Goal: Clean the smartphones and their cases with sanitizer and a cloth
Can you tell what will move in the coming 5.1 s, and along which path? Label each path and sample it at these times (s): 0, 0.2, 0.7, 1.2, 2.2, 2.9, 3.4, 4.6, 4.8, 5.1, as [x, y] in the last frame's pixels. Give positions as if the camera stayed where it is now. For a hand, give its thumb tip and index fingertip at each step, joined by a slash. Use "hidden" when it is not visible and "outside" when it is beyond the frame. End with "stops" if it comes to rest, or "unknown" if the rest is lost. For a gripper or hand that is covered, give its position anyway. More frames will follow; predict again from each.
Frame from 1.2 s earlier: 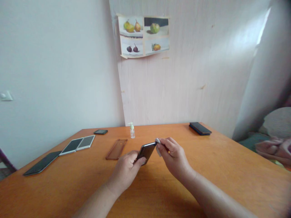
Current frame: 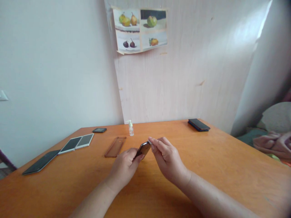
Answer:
black smartphone with white label: [143, 150] [144, 150] [134, 144] [143, 165] [133, 153] [135, 157] [135, 155] [142, 172] stops
small white cleaning cloth: [150, 142] [155, 144] [147, 150] [155, 143] [138, 163] [140, 163] [161, 142] [156, 155] [154, 157] [155, 158]
left hand: [143, 155]/[141, 159] [143, 155]/[142, 158] [133, 144]/[134, 143] [142, 156]/[147, 151] [133, 147]/[138, 145] [135, 149]/[140, 147] [134, 149]/[138, 146] [145, 163]/[149, 162] [146, 162]/[147, 161] [144, 163]/[145, 164]
right hand: [154, 149]/[147, 140] [157, 141]/[152, 142] [148, 154]/[146, 161] [156, 143]/[153, 141] [143, 168]/[137, 169] [143, 166]/[138, 167] [164, 138]/[161, 138] [154, 152]/[154, 155] [154, 155]/[154, 159] [153, 158]/[153, 160]

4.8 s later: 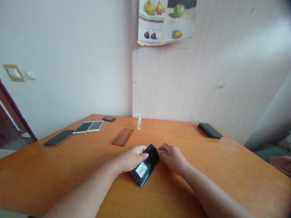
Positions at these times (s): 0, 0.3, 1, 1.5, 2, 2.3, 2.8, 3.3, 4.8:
black smartphone with white label: [146, 164] [146, 165] [149, 165] [146, 166] [146, 167] [146, 167] [148, 164] [148, 162] [151, 159]
small white cleaning cloth: [159, 153] [160, 155] [155, 153] [147, 154] [147, 155] [144, 154] [148, 151] [151, 149] [161, 151]
left hand: [152, 156]/[152, 156] [149, 157]/[149, 158] [152, 184]/[153, 148] [142, 190]/[148, 153] [139, 188]/[146, 151] [139, 186]/[144, 149] [143, 180]/[145, 152] [144, 178]/[144, 150] [147, 178]/[147, 155]
right hand: [160, 151]/[159, 155] [158, 154]/[157, 155] [158, 154]/[156, 155] [151, 166]/[143, 162] [150, 166]/[145, 159] [149, 165]/[145, 158] [152, 163]/[148, 154] [153, 160]/[149, 152] [162, 165]/[159, 155]

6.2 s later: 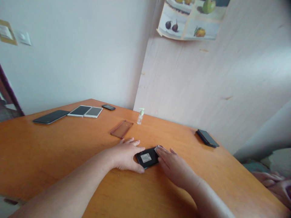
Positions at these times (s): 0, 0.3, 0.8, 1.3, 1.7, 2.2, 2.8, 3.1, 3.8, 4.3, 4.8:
small white cleaning cloth: [158, 148] [142, 154] [142, 149] [148, 146] [160, 144] [163, 147] [162, 153] [158, 153] [161, 148] [159, 146] [156, 145]
left hand: [145, 175]/[146, 149] [144, 172]/[145, 150] [142, 169]/[139, 153] [141, 169]/[138, 152] [141, 166]/[138, 152] [141, 168]/[138, 152] [141, 169]/[138, 152] [141, 168]/[138, 152] [142, 171]/[139, 152] stops
right hand: [161, 159]/[155, 150] [147, 169]/[139, 157] [147, 162]/[139, 152] [150, 159]/[145, 149] [159, 154]/[156, 145] [162, 157]/[159, 149] [163, 167]/[158, 161] [161, 167]/[155, 162] [165, 159]/[158, 149] [161, 155]/[157, 147] [159, 154]/[154, 148]

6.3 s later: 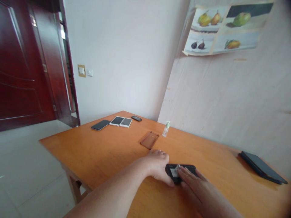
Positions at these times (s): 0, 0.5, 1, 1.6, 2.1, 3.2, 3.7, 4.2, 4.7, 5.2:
small white cleaning cloth: [178, 168] [174, 172] [175, 175] [188, 174] [181, 172] [192, 164] [182, 161] [182, 163] [185, 167] [191, 170]
right hand: [185, 185]/[177, 172] [184, 192]/[173, 176] [187, 198]/[174, 180] [198, 190]/[185, 177] [193, 189]/[179, 176] [195, 176]/[188, 165] [187, 172]/[180, 162] [188, 178]/[180, 165] [191, 183]/[182, 170] [196, 186]/[188, 173]

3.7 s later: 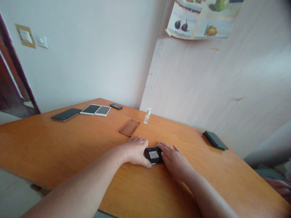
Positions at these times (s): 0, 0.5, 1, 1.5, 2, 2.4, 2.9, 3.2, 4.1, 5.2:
black smartphone with white label: [157, 154] [158, 155] [159, 154] [160, 154] [160, 155] [161, 153] [160, 152] [159, 155] [163, 154] [168, 142]
small white cleaning cloth: [160, 145] [160, 146] [162, 150] [167, 152] [169, 153] [155, 156] [153, 152] [167, 146] [173, 143] [182, 136]
left hand: [151, 168]/[147, 151] [151, 168]/[147, 151] [151, 167]/[147, 151] [150, 167]/[147, 151] [151, 167]/[147, 151] [151, 165]/[147, 151] [151, 166]/[147, 152] [153, 166]/[147, 151] [151, 162]/[149, 147] [161, 139]/[160, 138]
right hand: [164, 154]/[158, 146] [164, 158]/[158, 148] [166, 162]/[159, 152] [170, 164]/[164, 154] [173, 165]/[166, 156] [164, 172]/[155, 158] [160, 166]/[151, 155] [170, 154]/[165, 148] [173, 144]/[170, 141] [181, 138]/[179, 135]

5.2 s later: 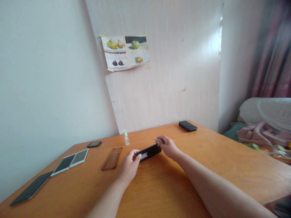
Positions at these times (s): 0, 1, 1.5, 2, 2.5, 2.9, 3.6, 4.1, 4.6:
small white cleaning cloth: [158, 140] [161, 142] [161, 140] [162, 140] [159, 141] [149, 148] [162, 140] [159, 140] [159, 140]
left hand: [141, 155]/[141, 154] [142, 157]/[143, 157] [145, 158]/[146, 157] stops
right hand: [158, 142]/[156, 141] [162, 142]/[159, 141] [163, 141]/[160, 141] [161, 140]/[159, 141] [159, 143]/[155, 143] [152, 151]/[147, 149] [162, 141]/[158, 139] stops

